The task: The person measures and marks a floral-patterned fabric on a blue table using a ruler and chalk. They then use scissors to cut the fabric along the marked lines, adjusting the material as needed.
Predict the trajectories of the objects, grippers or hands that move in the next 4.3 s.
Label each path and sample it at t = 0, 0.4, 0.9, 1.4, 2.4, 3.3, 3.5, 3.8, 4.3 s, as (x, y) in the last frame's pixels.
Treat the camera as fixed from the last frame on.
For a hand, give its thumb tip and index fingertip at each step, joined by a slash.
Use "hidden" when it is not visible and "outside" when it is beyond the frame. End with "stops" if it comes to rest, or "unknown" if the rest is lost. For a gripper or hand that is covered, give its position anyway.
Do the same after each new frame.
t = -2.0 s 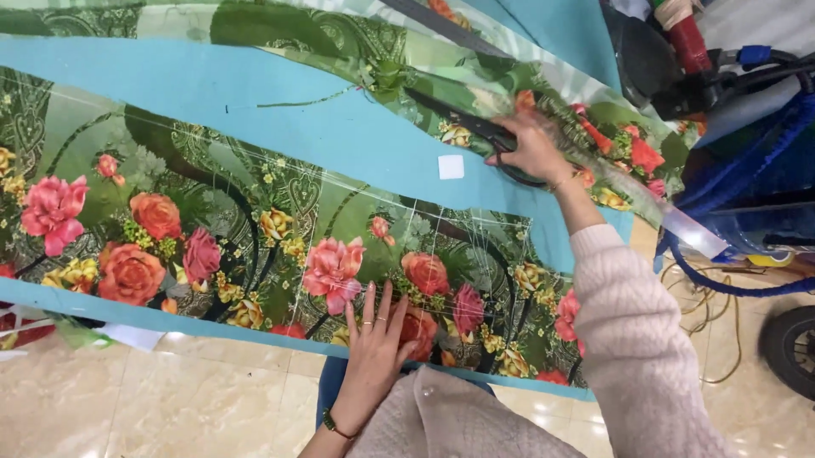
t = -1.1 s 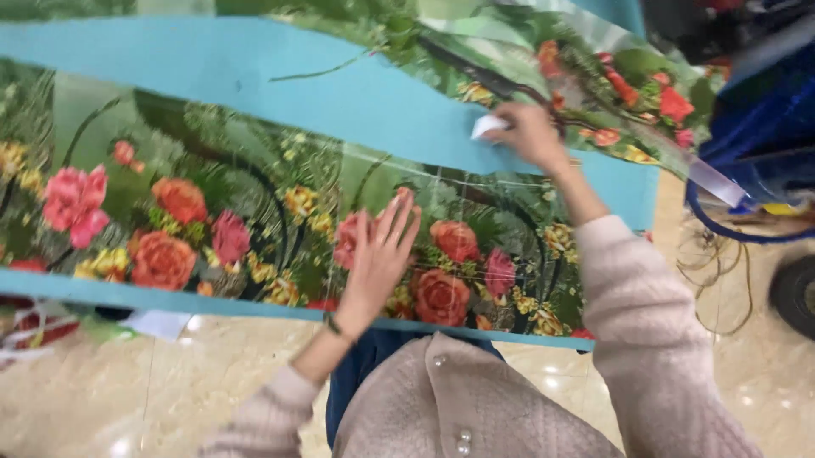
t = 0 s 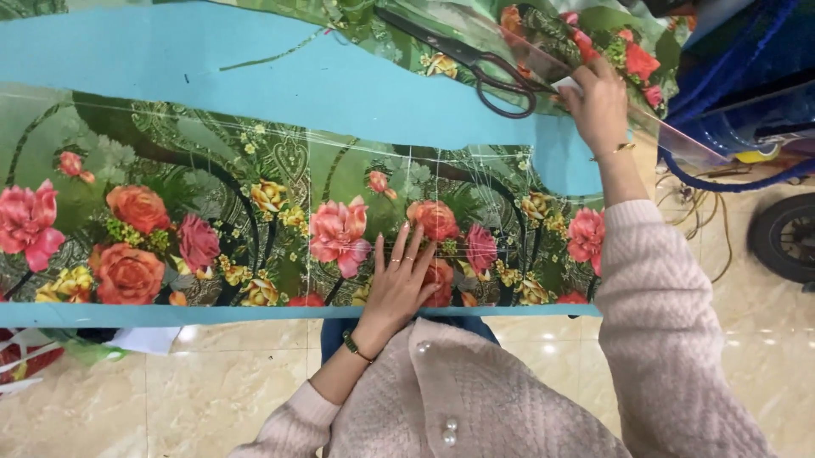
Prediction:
white square tailor's chalk: (567, 87) (593, 103) (626, 122) (633, 122) (570, 364) (569, 345) (553, 342) (545, 348) (541, 346)
clear plastic ruler: (592, 92) (588, 87) (590, 94) (621, 102) (543, 235) (501, 235) (495, 251) (496, 265) (495, 261)
left hand: (439, 284)/(436, 241) (435, 288)/(430, 247) (437, 295)/(432, 255) (489, 278)/(496, 230) (481, 240)/(476, 192) (447, 270)/(441, 222) (463, 248)/(455, 201) (474, 222)/(468, 178) (481, 216)/(473, 174)
right hand: (560, 87)/(573, 82) (590, 99)/(605, 100) (623, 121)/(646, 132) (630, 119)/(654, 133) (573, 361)/(564, 360) (569, 341)/(562, 344) (551, 337)/(545, 343) (545, 343)/(541, 352) (541, 345)/(537, 353)

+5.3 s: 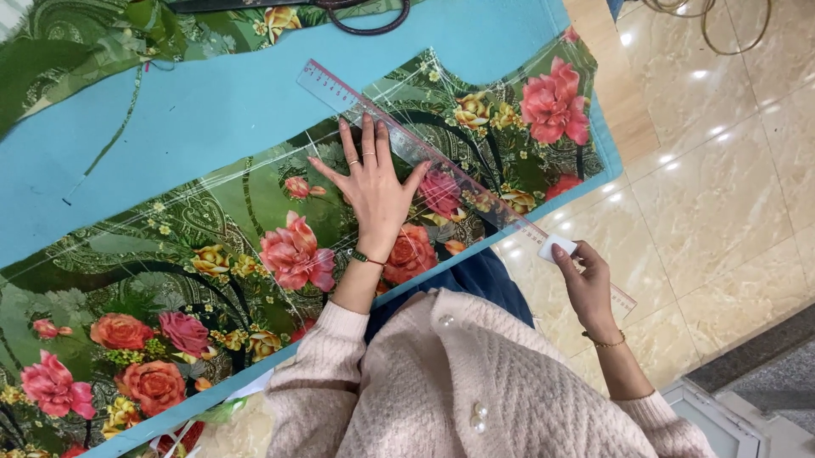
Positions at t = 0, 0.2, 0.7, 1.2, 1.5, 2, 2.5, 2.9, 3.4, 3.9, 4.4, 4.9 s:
white square tailor's chalk: (558, 249) (578, 231) (609, 98) (595, 88) (593, 87) (589, 99) (513, 163) (480, 168) (465, 183) (462, 199) hidden hidden
clear plastic ruler: (466, 190) (461, 188) (467, 189) (466, 185) (465, 184) (466, 183) (460, 181) (457, 180) stops
left hand: (429, 160)/(383, 126) (429, 161)/(384, 127) (433, 159)/(387, 132) (435, 158)/(389, 134) (435, 159)/(389, 131) (435, 158)/(388, 128) (432, 164)/(388, 131) (422, 166)/(381, 111) (409, 184)/(399, 135) (411, 181)/(394, 134) (406, 182)/(395, 140) (414, 146)/(391, 140)
right hand: (556, 247)/(559, 252) (577, 223)/(576, 228) (623, 48)/(604, 81) (582, 50)/(588, 57) (582, 49)/(588, 56) (579, 60)/(578, 68) (485, 141)/(489, 120) (452, 142)/(454, 137) (437, 163)/(438, 146) (435, 177)/(435, 149) (442, 189)/(432, 158) (444, 190)/(435, 162)

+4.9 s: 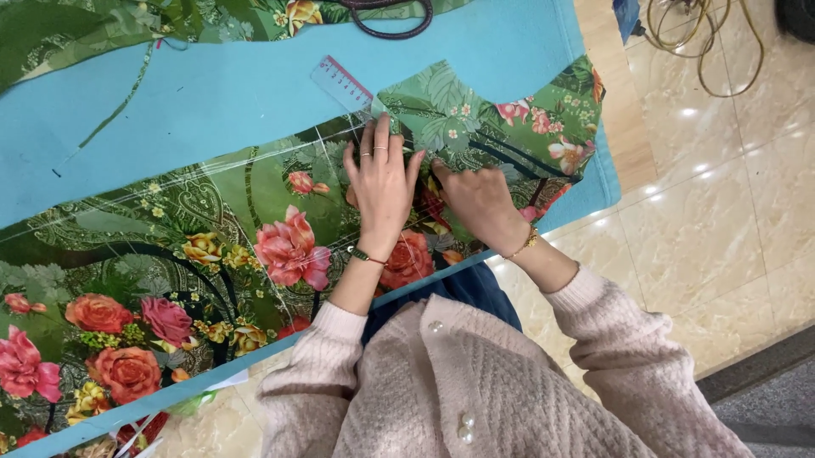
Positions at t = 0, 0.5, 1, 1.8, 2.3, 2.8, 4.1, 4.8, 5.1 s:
white square tailor's chalk: hidden hidden hidden (485, 196) (438, 127) (393, 98) (460, 158) (419, 126) (379, 88)
left hand: (421, 152)/(399, 144) (405, 139)/(385, 130) (403, 134)/(391, 122) (428, 162)/(391, 126) (428, 162)/(390, 126) (428, 161)/(386, 120) (438, 170)/(388, 124) (436, 173)/(387, 121) (445, 170)/(383, 123)
right hand: (447, 198)/(440, 170) (444, 196)/(441, 168) (440, 197)/(438, 165) (461, 171)/(454, 154) (436, 135)/(434, 112) (391, 97)/(389, 82) (464, 159)/(459, 146) (418, 129)/(416, 118) (384, 91)/(378, 80)

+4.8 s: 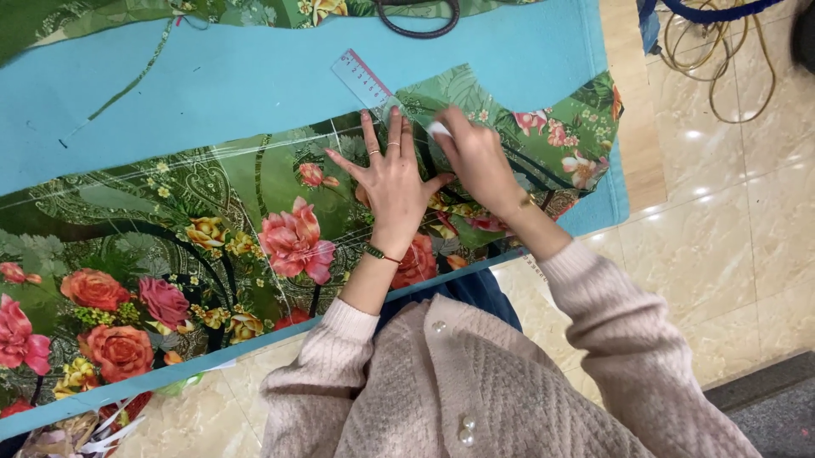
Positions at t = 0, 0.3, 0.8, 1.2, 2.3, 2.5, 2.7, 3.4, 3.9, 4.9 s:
white square tailor's chalk: (438, 130) (401, 88) (474, 175) (496, 194) (546, 163) (549, 162) (503, 210) (490, 220) (629, 146) (552, 254)
clear plastic ruler: (469, 198) (469, 197) (470, 204) (467, 207) (471, 210) (471, 210) (471, 210) (471, 210) (471, 210) (516, 146)
left hand: (449, 178)/(406, 121) (459, 176)/(402, 123) (451, 177)/(407, 124) (451, 179)/(406, 124) (405, 162)/(390, 135) (413, 170)/(404, 152) (420, 177)/(415, 163) (419, 188)/(415, 173) (322, 235)/(314, 218) (222, 268)/(205, 257)
right hand: (436, 132)/(435, 121) (406, 91)/(401, 79) (476, 184)/(475, 174) (498, 197)/(498, 184) (554, 157)/(552, 165) (558, 157)/(556, 163) (503, 205)/(505, 201) (486, 218)/(488, 214) (630, 144)/(630, 146) (562, 250)/(559, 255)

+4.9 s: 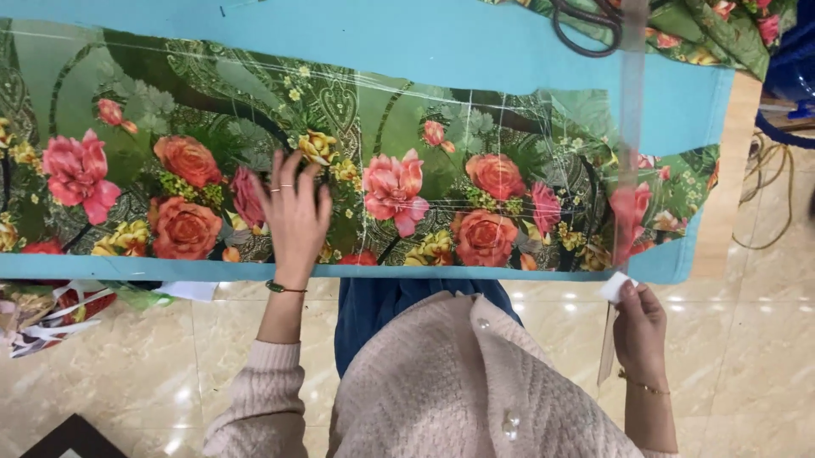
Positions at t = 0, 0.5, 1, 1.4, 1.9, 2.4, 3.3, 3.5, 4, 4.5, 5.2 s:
white square tailor's chalk: (618, 288) (624, 263) (631, 80) (614, 62) stops
clear plastic ruler: (627, 178) (625, 179) (621, 72) (625, 50) (632, 54) stops
chalk-marked floral fabric panel: (306, 172) (306, 172) (306, 172) (306, 172) (307, 172) (309, 171) (313, 169) (316, 167) (322, 167) (343, 164) (359, 165)
left hand: (323, 185)/(314, 168) (448, 223)/(452, 187) (471, 220)/(458, 173) (541, 219)/(536, 164) (560, 222)/(565, 169) (560, 220)/(567, 171) (577, 231)/(591, 182) stops
right hand: (627, 287)/(623, 291) (636, 258)/(632, 263) (631, 71)/(636, 76) (642, 78)/(658, 60) (618, 165)/(627, 162) (600, 194)/(616, 171) (661, 198)/(672, 203) (676, 199)/(689, 203) (687, 194)/(693, 200) (752, 206)/(768, 201) (794, 184)/(802, 172)

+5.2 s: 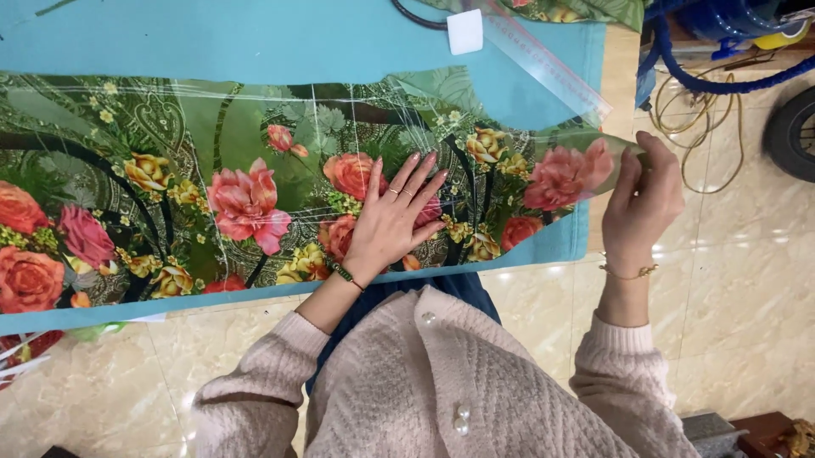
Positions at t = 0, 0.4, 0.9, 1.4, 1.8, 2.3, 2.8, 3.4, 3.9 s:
clear plastic ruler: (497, 25) (497, 25) (497, 25) (497, 25) (497, 25) (497, 25) (497, 25) outside outside
crumpled floral fabric offcut: (554, 8) (554, 8) (554, 8) (554, 8) (554, 8) (554, 8) (554, 8) (554, 8) outside
left hand: (449, 226)/(448, 170) (447, 225)/(445, 169) (399, 194)/(373, 146) (363, 197)/(329, 152) (300, 195)/(250, 161) (328, 179)/(292, 138) (380, 148)/(352, 124) (395, 145)/(352, 112) (402, 145)/(346, 118)
right hand: (638, 154)/(643, 139) (627, 128)/(654, 106) (400, 177)/(399, 151) (385, 181)/(385, 152) (383, 179)/(384, 152) (386, 175)/(388, 143) (495, 65)/(497, 32) (495, 34)/outside outside

